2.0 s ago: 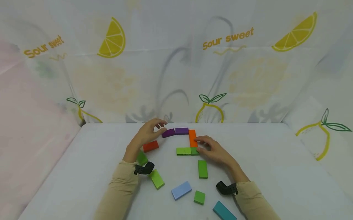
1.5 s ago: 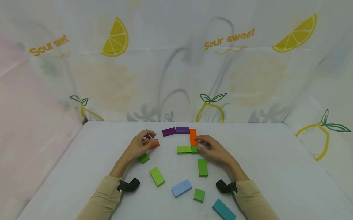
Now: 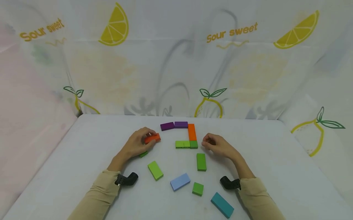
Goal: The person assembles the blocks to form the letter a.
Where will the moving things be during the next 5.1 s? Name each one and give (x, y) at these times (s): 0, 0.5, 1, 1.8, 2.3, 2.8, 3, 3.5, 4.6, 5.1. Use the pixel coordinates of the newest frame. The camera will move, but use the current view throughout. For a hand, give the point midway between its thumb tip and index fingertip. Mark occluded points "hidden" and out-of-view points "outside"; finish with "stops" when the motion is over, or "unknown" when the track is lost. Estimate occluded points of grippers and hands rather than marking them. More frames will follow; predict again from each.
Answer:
red-orange rectangular block: (152, 139) (156, 139) (159, 140) (163, 143) (165, 143) (166, 144) stops
left hand: (152, 139) (155, 140) (158, 141) (162, 145) (164, 147) (165, 147) stops

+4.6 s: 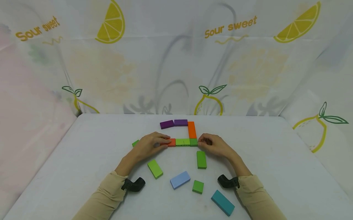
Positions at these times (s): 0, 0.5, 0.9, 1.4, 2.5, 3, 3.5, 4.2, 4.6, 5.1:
left hand: (166, 145) (166, 145) (151, 137) (141, 143) (140, 152) (139, 151) (140, 150) (142, 148) (143, 148) (147, 148)
right hand: (196, 145) (196, 145) (197, 143) (202, 146) (200, 159) (199, 161) (199, 160) (199, 158) (198, 156) (197, 155)

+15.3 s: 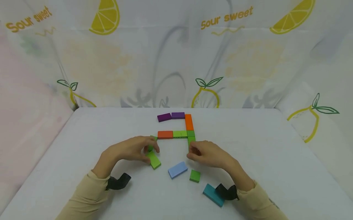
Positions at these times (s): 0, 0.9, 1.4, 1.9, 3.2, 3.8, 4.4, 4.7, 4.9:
light blue rectangular block: (178, 170) (177, 171) (177, 170) (177, 170) (178, 167) (178, 164) (177, 164) stops
right hand: (186, 158) (174, 174) (175, 172) (175, 171) (176, 169) (175, 167) (174, 166) stops

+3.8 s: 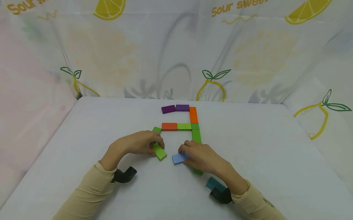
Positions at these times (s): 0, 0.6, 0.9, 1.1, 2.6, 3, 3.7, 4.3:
left hand: (155, 153) (157, 153) (157, 153) (157, 152) (150, 135) stops

